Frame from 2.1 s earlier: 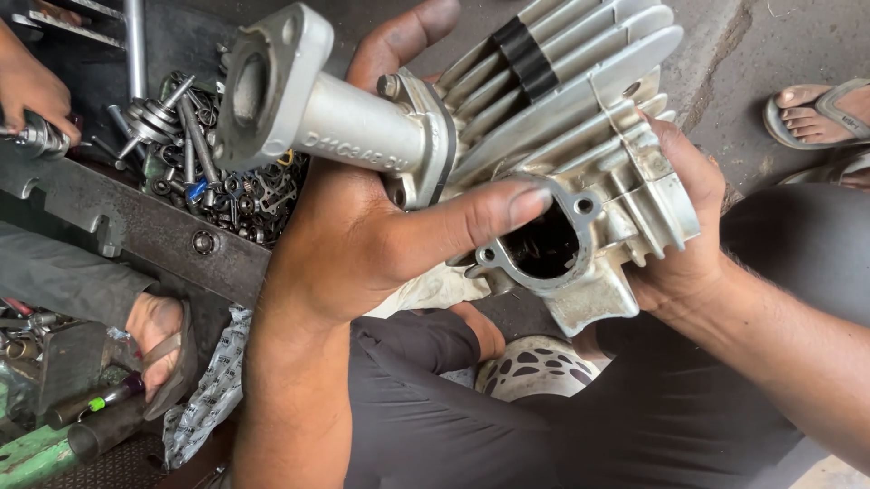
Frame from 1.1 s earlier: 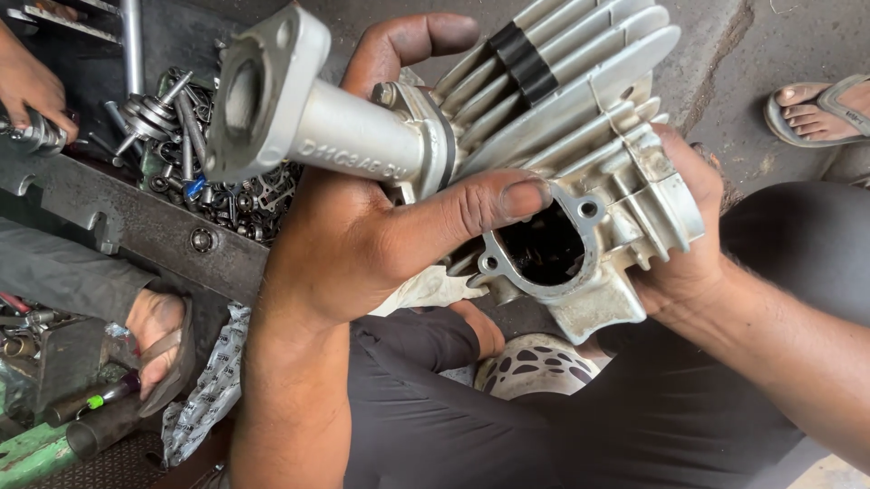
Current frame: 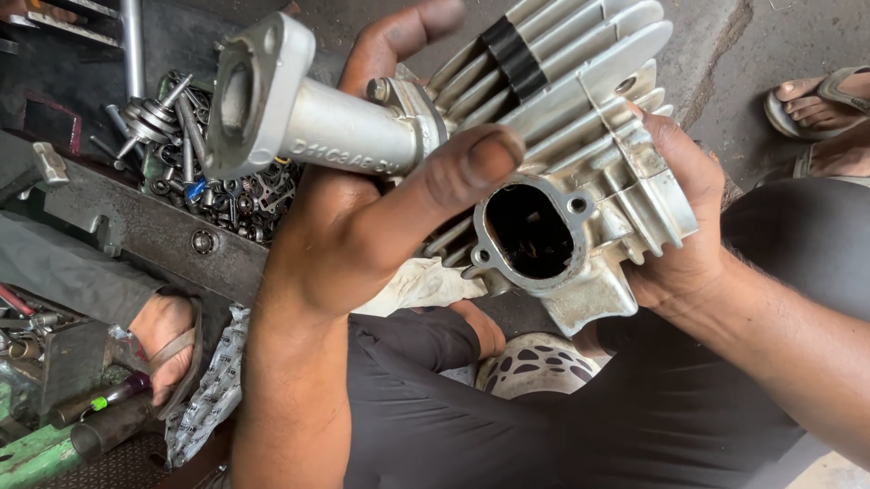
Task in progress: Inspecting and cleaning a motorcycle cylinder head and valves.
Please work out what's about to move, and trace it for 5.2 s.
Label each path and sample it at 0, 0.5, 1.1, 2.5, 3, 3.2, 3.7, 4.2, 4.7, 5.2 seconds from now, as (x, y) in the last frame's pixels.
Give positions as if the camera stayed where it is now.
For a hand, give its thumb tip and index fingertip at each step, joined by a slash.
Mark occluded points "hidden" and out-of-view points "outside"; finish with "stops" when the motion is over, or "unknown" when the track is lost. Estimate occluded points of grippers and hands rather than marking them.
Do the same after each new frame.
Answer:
left hand: (482, 173)/(457, 29) (504, 218)/(453, 18) (472, 163)/(457, 42) (507, 215)/(439, 25) (514, 242)/(414, 15) (523, 214)/(422, 3) (463, 198)/(424, 9) (464, 197)/(416, 21) (432, 150)/(429, 39) (453, 193)/(433, 44)
right hand: (651, 116)/(567, 120) (647, 116)/(567, 126) (644, 120)/(573, 135) (648, 111)/(564, 117) (645, 122)/(594, 119) (647, 110)/(571, 117) (639, 132)/(605, 116) (646, 121)/(587, 121) (638, 121)/(579, 127) (619, 126)/(564, 138)

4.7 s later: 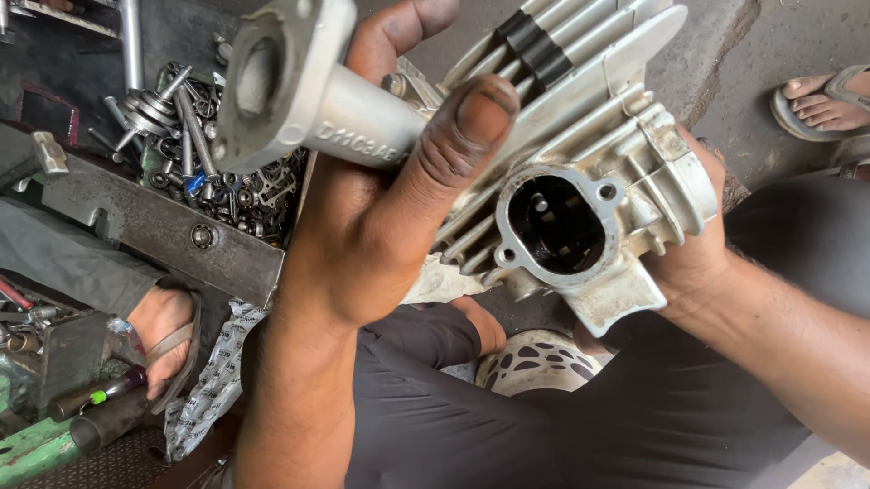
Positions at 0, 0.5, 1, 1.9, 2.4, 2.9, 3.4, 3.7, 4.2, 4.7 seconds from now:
silver finned cylinder head with intake pipe: (555, 143) (558, 147) (568, 181) (624, 202) (608, 258) (466, 217) (436, 214) (424, 237) (411, 262) (405, 274)
steel engine valve: hidden hidden hidden hidden (513, 207) (513, 207) (513, 207) (500, 172) (843, 376) (571, 271)
left hand: (462, 146)/(450, 31) (484, 192)/(454, 37) (574, 302)/(451, 81) (607, 322)/(559, 151) (355, 286)/(425, 168) (332, 192)/(405, 152) (332, 204)/(389, 172) (320, 222)/(377, 187) (287, 240)/(350, 197) (276, 266)/(346, 200)
right hand: (650, 121)/(588, 127) (630, 127)/(573, 137) (628, 136)/(567, 154) (693, 154)/(611, 146) (808, 103)/(669, 39) (503, 275)/(573, 70) (441, 392)/(480, 215) (382, 275)/(393, 233) (534, 356)/(548, 310) (421, 390)/(409, 352)

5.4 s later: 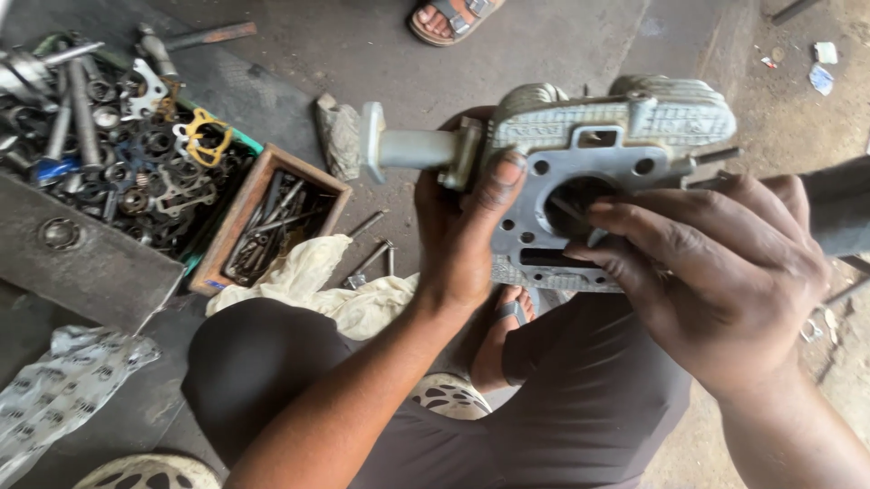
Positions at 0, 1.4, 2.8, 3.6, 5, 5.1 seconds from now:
steel engine valve: (582, 220) (587, 213) (619, 211) (562, 189) stops
left hand: (511, 170)/(511, 152) (508, 158)/(512, 153) (488, 148)/(507, 143) (469, 145)/(500, 157) stops
right hand: (592, 249)/(615, 206) (596, 236)/(608, 196) (607, 219)/(635, 187) (527, 311)/(570, 194) (532, 306)/(578, 204) (532, 313)/(575, 202)

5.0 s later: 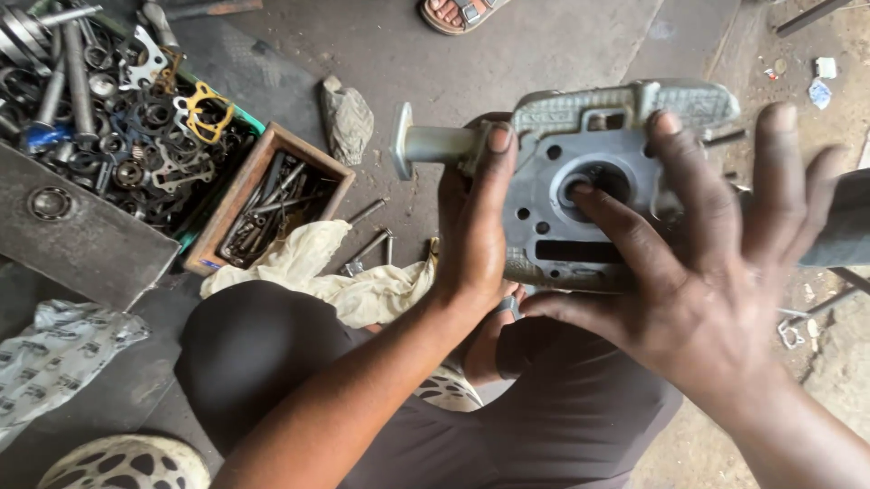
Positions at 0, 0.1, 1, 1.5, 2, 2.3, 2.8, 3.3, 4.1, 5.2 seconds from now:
silver finned cylinder head with intake pipe: (601, 183) (599, 184) (596, 178) (576, 213) (487, 227) (502, 226) (557, 193) (565, 188) stops
steel engine valve: (578, 190) (576, 190) (581, 190) (581, 221) (581, 221) (565, 214) (680, 162) (672, 152) (682, 144) (668, 147)
left hand: (498, 140)/(522, 155) (500, 139)/(523, 148) (492, 133)/(516, 137) (529, 135)/(521, 159) (501, 159)/(471, 174) (513, 163)/(484, 173) (554, 171)/(542, 141) (564, 171)/(559, 120) (558, 171)/(553, 126) (556, 170)/(549, 129)
right hand: (543, 304)/(594, 204) (544, 310)/(593, 202) (551, 300)/(595, 202) (601, 246)/(670, 126) (519, 230)/(502, 166) (516, 220)/(508, 172) (563, 207)/(577, 136) (567, 213)/(592, 134) (570, 212)/(594, 125) (572, 208)/(592, 125)

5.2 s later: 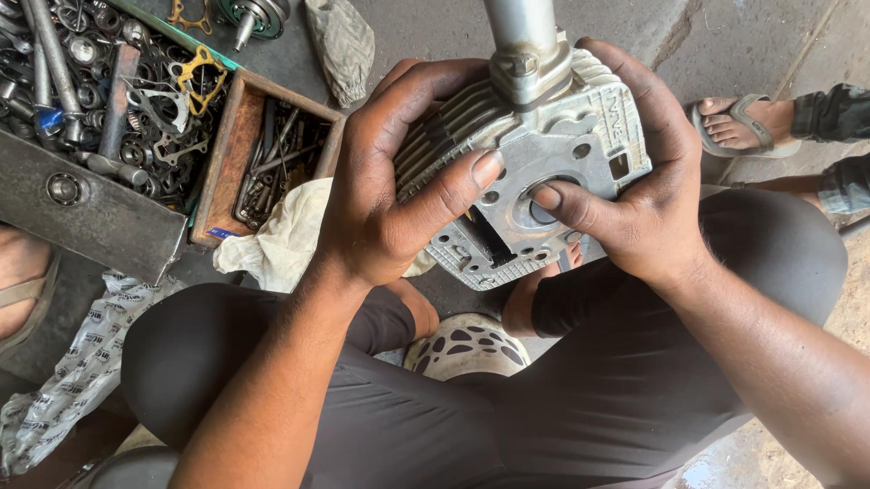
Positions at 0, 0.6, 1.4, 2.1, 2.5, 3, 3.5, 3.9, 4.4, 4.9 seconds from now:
left hand: (483, 167)/(491, 88) (482, 167)/(490, 88) (484, 166)/(492, 87) (484, 162)/(494, 87) (485, 164)/(495, 89) (486, 165)/(495, 87) (486, 165)/(493, 85) (489, 174)/(497, 92) (490, 166)/(496, 108) (487, 166)/(498, 109)
right hand: (545, 200)/(594, 52) (544, 200)/(595, 51) (545, 200)/(596, 52) (543, 200)/(595, 53) (544, 198)/(597, 53) (549, 201)/(598, 52) (543, 201)/(592, 55) (529, 207)/(575, 81) (529, 206)/(573, 75) (533, 206)/(575, 72)

